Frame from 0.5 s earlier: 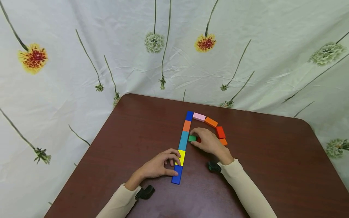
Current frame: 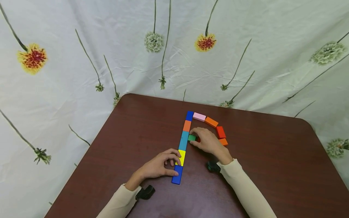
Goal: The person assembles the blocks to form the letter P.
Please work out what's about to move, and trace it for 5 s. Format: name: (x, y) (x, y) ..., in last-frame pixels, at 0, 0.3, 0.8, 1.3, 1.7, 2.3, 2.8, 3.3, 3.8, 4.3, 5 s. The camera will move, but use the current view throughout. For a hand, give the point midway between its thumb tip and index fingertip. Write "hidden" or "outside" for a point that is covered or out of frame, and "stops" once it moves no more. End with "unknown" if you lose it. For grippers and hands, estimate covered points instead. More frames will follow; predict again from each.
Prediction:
right hand: (183, 138) (186, 138) (192, 140) (191, 140) (190, 141) (190, 141) (194, 140) (206, 143) (204, 142) (207, 138) (215, 137)

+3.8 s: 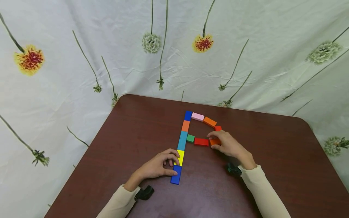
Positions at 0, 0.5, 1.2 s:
right hand: (202, 142) (205, 138) (213, 137)

